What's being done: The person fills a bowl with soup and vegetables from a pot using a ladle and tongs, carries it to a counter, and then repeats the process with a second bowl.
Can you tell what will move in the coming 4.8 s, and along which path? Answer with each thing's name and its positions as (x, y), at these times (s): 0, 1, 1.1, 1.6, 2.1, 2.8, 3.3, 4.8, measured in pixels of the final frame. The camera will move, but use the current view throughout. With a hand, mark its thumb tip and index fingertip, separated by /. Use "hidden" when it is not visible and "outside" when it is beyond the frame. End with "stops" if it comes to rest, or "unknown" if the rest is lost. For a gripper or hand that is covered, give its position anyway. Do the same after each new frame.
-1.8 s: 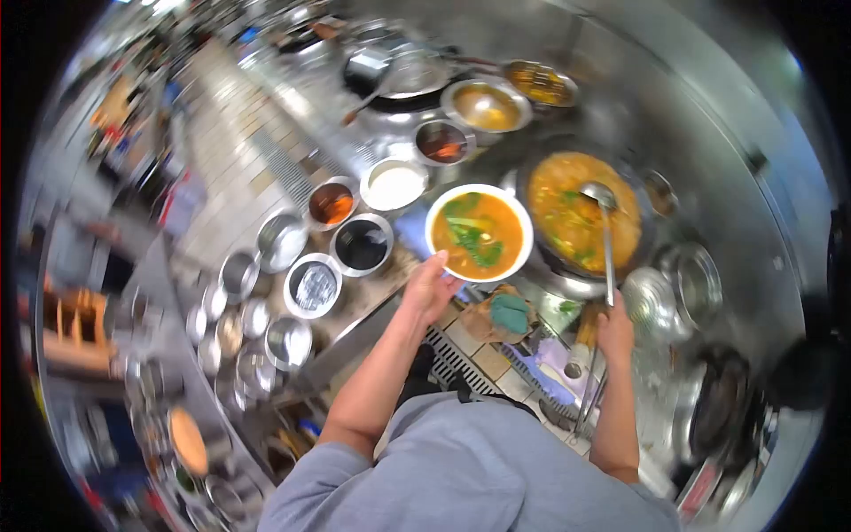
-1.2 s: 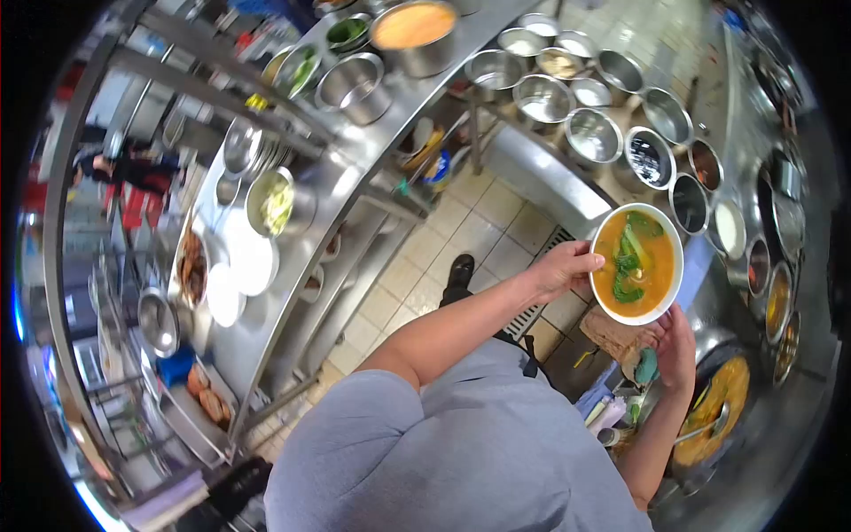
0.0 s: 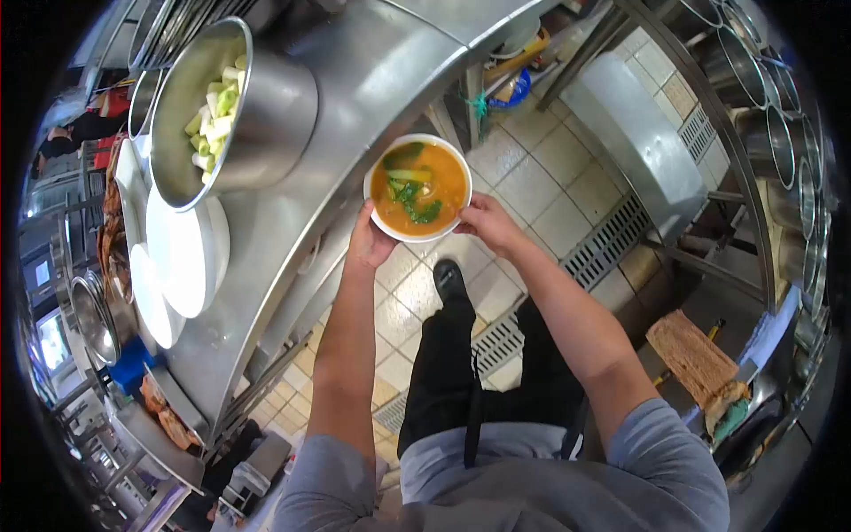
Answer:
white bowl: (418, 188) hidden hidden (398, 161) (398, 161) (398, 161) hidden hidden
white bowl: (154, 299) (154, 299) (154, 299) (158, 290) (226, 387) (720, 373) (794, 359) (790, 422)
left hand: (368, 194)/(392, 185) (367, 267)/(384, 265) (378, 305)/(393, 302) (170, 321)/(187, 307) (229, 414)/(235, 398) (728, 395)/(718, 361) (817, 353)/(800, 339) unknown
right hand: (455, 208)/(446, 199) (411, 164)/(408, 161) (409, 164)/(409, 163) (562, 296)/(560, 276) outside/(728, 520) outside/(696, 531) outside outside

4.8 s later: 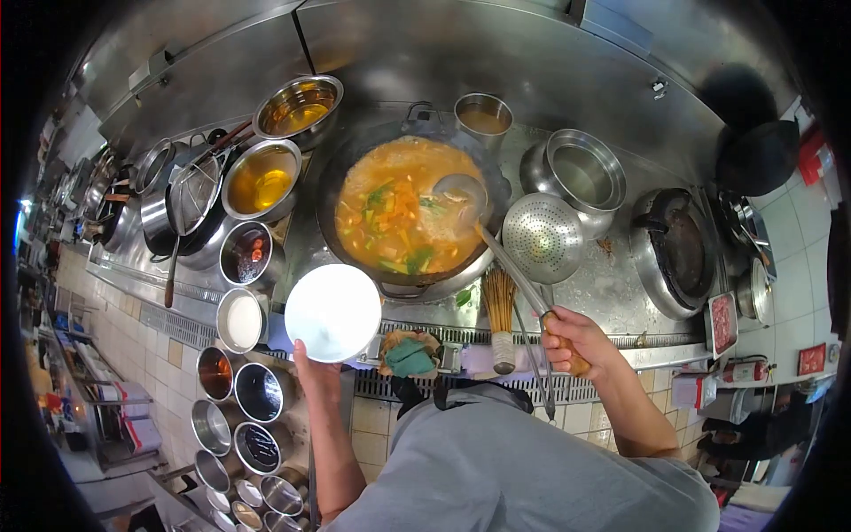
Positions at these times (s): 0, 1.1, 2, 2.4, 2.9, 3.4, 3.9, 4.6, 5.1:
white bowl: (332, 313) (295, 223) (406, 174) (409, 182) (399, 177) (362, 133) (381, 164) (358, 163) (352, 146)
steel ladle with wooden handle: (511, 269) (552, 232) (521, 220) (508, 253) (527, 220) (511, 277) (504, 214) (592, 280) (560, 303)
left hand: (293, 338)/(310, 320) (269, 249)/(272, 235) (381, 176)/(381, 171) (379, 178)/(383, 179) (355, 165)/(370, 167) (317, 123)/(332, 126) (346, 165)/(353, 167) (326, 171)/(333, 168) (306, 149)/(320, 147)
right hand: (553, 315)/(542, 313) (636, 296)/(586, 293) (615, 279)/(565, 278) (569, 328)/(548, 305) (549, 330)/(558, 292) (578, 360)/(551, 339) (582, 383)/(583, 319) (584, 368)/(600, 338) (573, 371)/(581, 353)

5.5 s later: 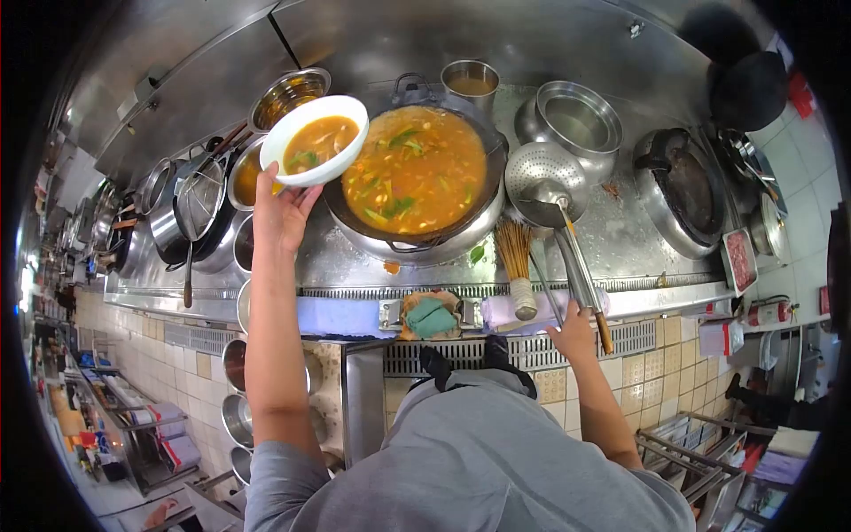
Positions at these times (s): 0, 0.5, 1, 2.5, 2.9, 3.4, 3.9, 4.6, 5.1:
white bowl: (314, 141) (297, 211) (288, 231) (308, 194) (347, 148) (394, 98) (388, 120) (317, 135) (353, 148)
long metal tongs: (548, 289) (573, 273) (407, 125) (457, 45) outside outside (496, 20) (480, 35) (460, 21)
left hand: (273, 159)/(289, 157) (265, 236)/(271, 224) (259, 260)/(264, 245) (286, 215)/(286, 206) (329, 162)/(323, 159) (367, 111)/(373, 108) (347, 126)/(357, 128) (277, 145)/(289, 144) (322, 165)/(326, 156)
right hand: (555, 321)/(575, 298) (610, 323)/(623, 302) (450, 127)/(458, 114) (528, 33)/(520, 15) unknown

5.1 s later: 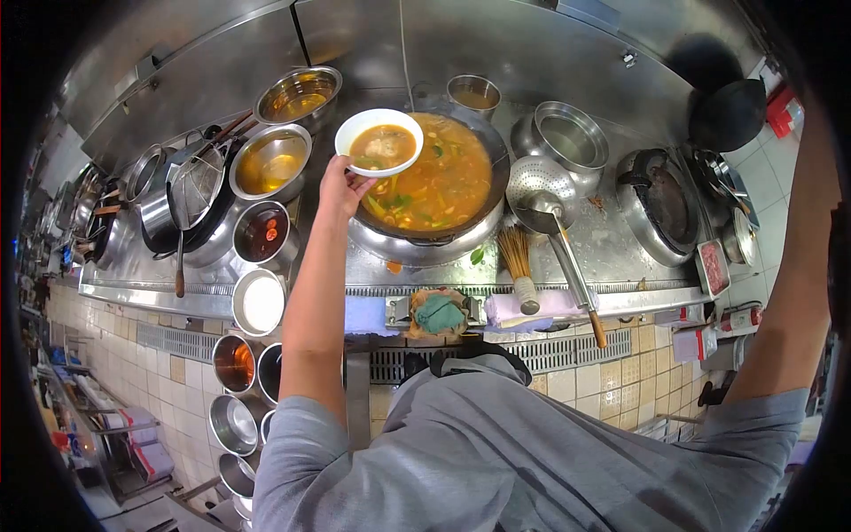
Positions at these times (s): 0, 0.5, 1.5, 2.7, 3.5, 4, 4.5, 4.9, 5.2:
white bowl: (379, 142) (351, 219) (327, 268) (337, 273) (321, 273) (325, 264) (347, 235) (360, 213) (373, 196)
steel ladle with wooden handle: (568, 255) (568, 255) (568, 255) (586, 202) (495, 164) (507, 170) (538, 168) (576, 139) (603, 104)
long metal tongs: (531, 44) (512, 32) (555, 281) (538, 271) stops
left hand: (349, 155)/(349, 148) (318, 249)/(316, 238) (303, 298)/(306, 283) (316, 305)/(312, 289) (299, 305)/(294, 291) (302, 296)/(306, 284) (328, 268)/(325, 253) (341, 241)/(339, 231) (353, 219)/(351, 213)

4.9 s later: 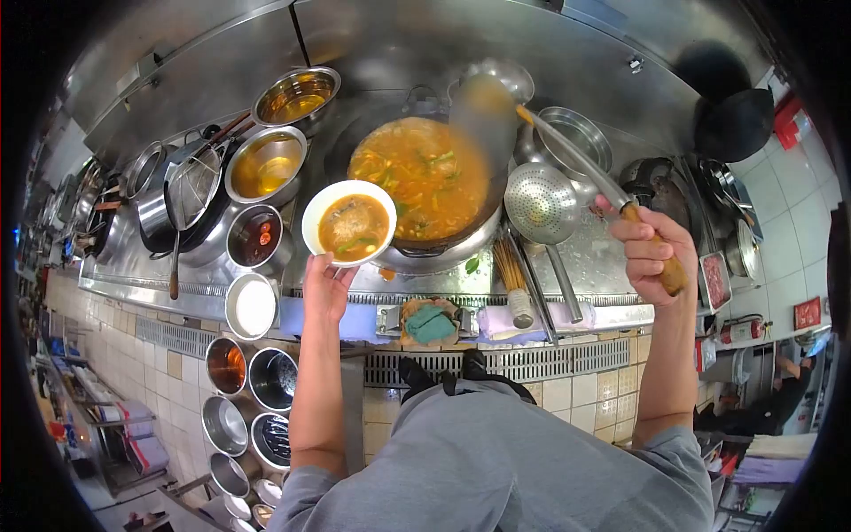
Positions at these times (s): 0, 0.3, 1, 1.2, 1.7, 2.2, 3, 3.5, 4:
white bowl: (350, 222) (362, 205) (405, 158) (397, 159) (305, 204) (287, 240) (313, 230) (357, 186) (377, 177)
steel ladle with wooden handle: (572, 153) (602, 117) (511, 213) (506, 191) (486, 223) (458, 256) (507, 255) (527, 203) (478, 226)
left hand: (329, 251)/(328, 240) (342, 229)/(341, 222) (378, 166)/(382, 168) (366, 173)/(371, 176) (277, 229)/(285, 224) (261, 270)/(270, 265) (291, 259)/(292, 248) (332, 208)/(336, 204) (351, 192)/(354, 189)
right hand: (643, 207)/(606, 199) (700, 194)/(643, 177) (602, 299)/(560, 271) (573, 322)/(564, 277) (541, 320)/(541, 288) (510, 318)/(501, 303) (587, 309)/(554, 300) (654, 304)/(595, 278) (576, 305)/(543, 280)

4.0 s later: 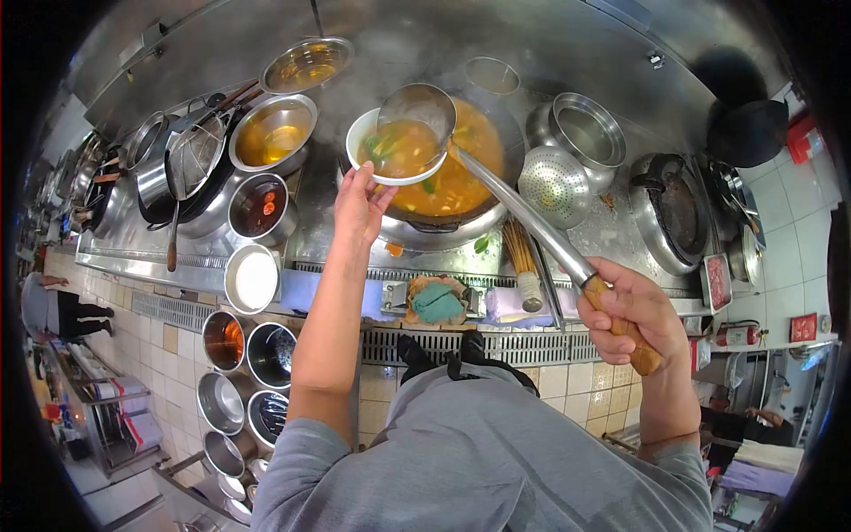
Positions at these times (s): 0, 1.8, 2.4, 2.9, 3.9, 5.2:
white bowl: (395, 148) (406, 441) (491, 506) (539, 504) hidden hidden
white bowl: hidden outside outside outside outside (496, 500)
steel ladle with wooden handle: (513, 202) (579, 267) stops
left hand: (367, 161)/(370, 159) (416, 463)/(390, 456) (509, 510)/(491, 514) (558, 500)/(549, 505) (580, 492)/(572, 495) (534, 525)/(508, 509)
right hand: (609, 291)/(573, 263) (585, 302)/(585, 283) (452, 400)/(436, 392) (456, 487)/(446, 490) outside (574, 465)/(554, 459)

